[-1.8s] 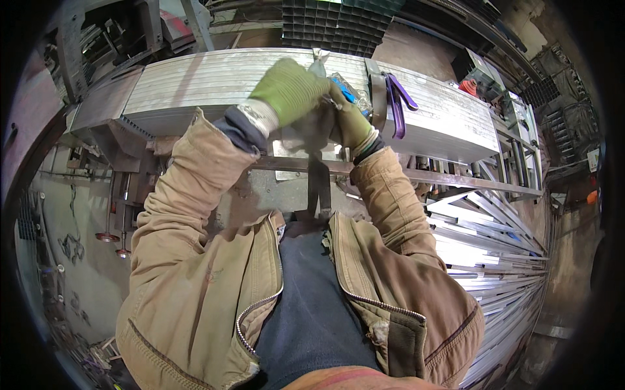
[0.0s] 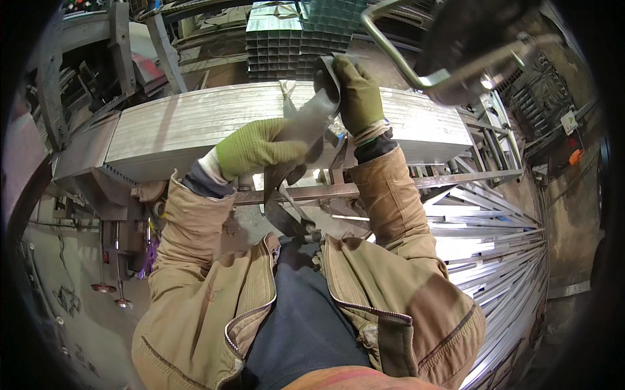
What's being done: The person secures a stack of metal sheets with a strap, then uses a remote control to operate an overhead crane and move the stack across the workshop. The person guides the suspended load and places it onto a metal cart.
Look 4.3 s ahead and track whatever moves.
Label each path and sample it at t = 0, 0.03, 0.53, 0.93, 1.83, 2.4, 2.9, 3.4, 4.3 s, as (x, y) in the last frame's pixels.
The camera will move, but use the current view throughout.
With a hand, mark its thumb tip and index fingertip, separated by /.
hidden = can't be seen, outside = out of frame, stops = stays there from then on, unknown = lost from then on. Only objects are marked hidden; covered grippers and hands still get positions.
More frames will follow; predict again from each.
dark gray lifting strap: (308, 125) (307, 126) (299, 151) (255, 146) (363, 124) (349, 73) (339, 68) (291, 94) (272, 132)
blue crane remote control: (337, 127) (336, 126) (325, 118) (319, 114) (381, 153) (357, 149) (368, 156) (389, 155) (396, 194)
left hand: (305, 156)/(311, 144) (300, 156)/(307, 142) (309, 200)/(315, 194) (251, 181)/(246, 173) (346, 71)/(350, 59) outside outside outside (276, 150)/(273, 135)
right hand: (334, 67)/(329, 58) (332, 70)/(328, 62) (321, 59)/(310, 64) (316, 118)/(331, 104) (409, 134)/(380, 122) (366, 132)/(349, 135) (380, 147)/(362, 141) (402, 142)/(381, 141) (425, 182)/(404, 175)

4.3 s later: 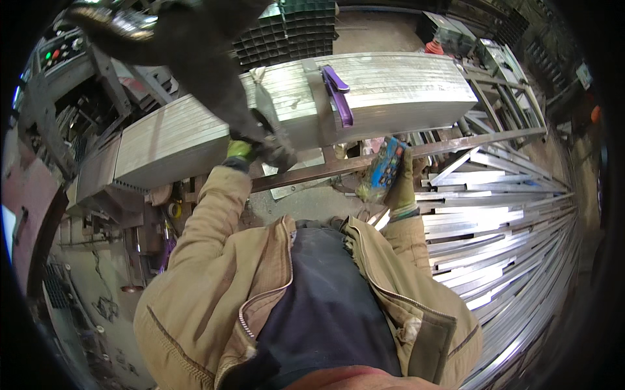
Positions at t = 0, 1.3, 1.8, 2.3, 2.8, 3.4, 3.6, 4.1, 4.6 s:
dark gray lifting strap: (249, 122) (269, 91) (269, 91) (269, 91) (269, 91) (276, 52) (274, 78) (275, 86) (285, 75)
blue crane remote control: (384, 168) (329, 189) (331, 187) (317, 185) (320, 182) (342, 183) (346, 178) (338, 176) (325, 170)
left hand: (262, 138)/(258, 124) (323, 197)/(330, 172) (331, 184)/(334, 176) (318, 181)/(316, 174) (317, 174)/(315, 165) (282, 43)/(277, 39) (285, 83)/(279, 84) (278, 104)/(279, 92) (273, 94)/(280, 83)
right hand: (412, 151)/(388, 145) (349, 153)/(335, 151) (346, 162)/(336, 161) (331, 154)/(321, 157) (333, 151)/(323, 154) (354, 157)/(342, 160) (357, 154)/(346, 158) (345, 152)/(335, 157) (330, 145)/(322, 148)

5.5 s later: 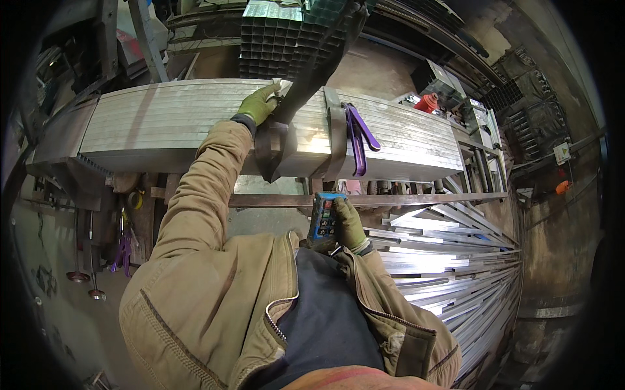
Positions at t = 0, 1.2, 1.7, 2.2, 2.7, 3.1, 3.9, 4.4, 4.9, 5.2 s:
blue crane remote control: (325, 220) (330, 229) (335, 232) (332, 230) (331, 230) (334, 234) (335, 233) (329, 228) (260, 184) (269, 192)
left hand: (273, 100)/(279, 86) (303, 102)/(288, 73) (295, 85)/(291, 77) (298, 74)/(295, 70) (302, 66)/(299, 63) (304, 62)/(302, 63) (308, 56)/(306, 54) (303, 73)/(303, 69) (293, 83)/(286, 80) (300, 91)/(292, 87)
right hand: (339, 198)/(325, 196) (346, 209)/(332, 208) (350, 213)/(338, 212) (346, 210)/(334, 211) (345, 210)/(332, 210) (349, 217)/(337, 215) (344, 220)/(338, 215) (333, 216)/(328, 211) (256, 190)/(259, 181) (264, 193)/(270, 185)

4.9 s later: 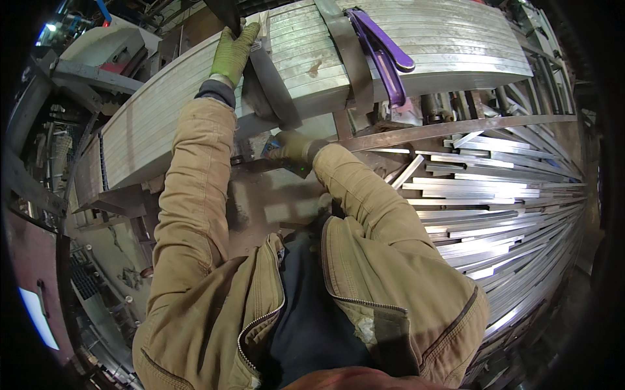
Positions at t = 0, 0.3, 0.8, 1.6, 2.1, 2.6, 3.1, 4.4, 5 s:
dark gray lifting strap: (259, 63) (271, 63) (274, 55) (263, 49) (269, 52) (277, 41) (280, 49) stops
blue crane remote control: (274, 148) (286, 157) (307, 174) (293, 125) (302, 107) (310, 114) (325, 156) (322, 173) (321, 171)
left hand: (255, 24)/(249, 22) (268, 29)/(262, 27) (284, 32)/(273, 38) (268, 46)/(275, 36) (267, 58)/(271, 44) (284, 42)/(280, 43) (281, 43)/(283, 44) (272, 11)/(270, 12) (267, 6)/(265, 8)
right hand: (268, 159)/(275, 143) (284, 155)/(292, 140) (295, 157)/(295, 157) (285, 106)/(280, 95) (296, 78)/(288, 80) (311, 81)/(300, 83) (327, 127)/(315, 125) (326, 141)/(314, 136) (325, 139)/(311, 128)

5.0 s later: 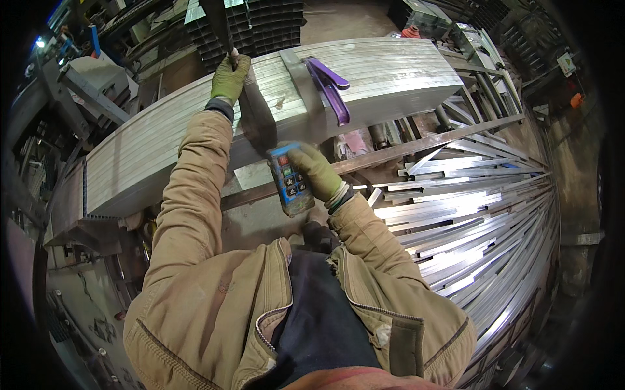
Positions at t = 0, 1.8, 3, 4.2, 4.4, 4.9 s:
blue crane remote control: (290, 178) (229, 200) (242, 311) (184, 282) (198, 275) (220, 285)
stack of silver metal sheets: (269, 112) (269, 112) (269, 112) (269, 112) (202, 146) (205, 137)
purple clamp with gray band: (329, 88) (344, 83) hidden (182, 273) stops
left hand: (246, 56)/(244, 58) (219, 202)/(237, 196) (238, 313)/(247, 307) (180, 289)/(173, 276) (111, 264)/(102, 259) (97, 235)/(96, 228)
right hand: (292, 150)/(280, 147) (347, 93)/(345, 94) (326, 230)/(329, 224) (172, 267)/(174, 268) (188, 258)/(189, 258) (218, 268)/(215, 267)

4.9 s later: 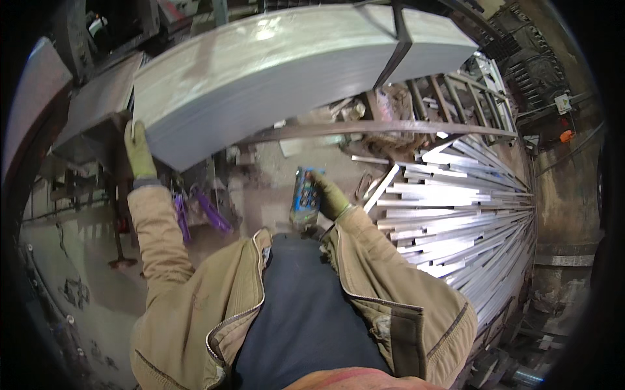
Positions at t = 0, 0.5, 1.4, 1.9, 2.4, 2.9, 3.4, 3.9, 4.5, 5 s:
blue crane remote control: (306, 196) (303, 204) (322, 269) (318, 293) (286, 342) (292, 376) outside outside outside outside
stack of silver metal sheets: (288, 68) (239, 98) (304, 75) (320, 94) (304, 197) (294, 334) outside outside outside outside
left hand: (138, 125)/(134, 121) (139, 111)/(136, 107) (153, 120)/(140, 117) (178, 153)/(152, 143) (227, 253)/(178, 224) (242, 344)/(201, 310) outside/(210, 385) outside outside outside
right hand: (313, 173)/(304, 176) (313, 177)/(302, 181) (317, 278)/(315, 265) (311, 303)/(310, 285) (280, 349)/(280, 334) (287, 381)/(287, 372) outside outside outside outside

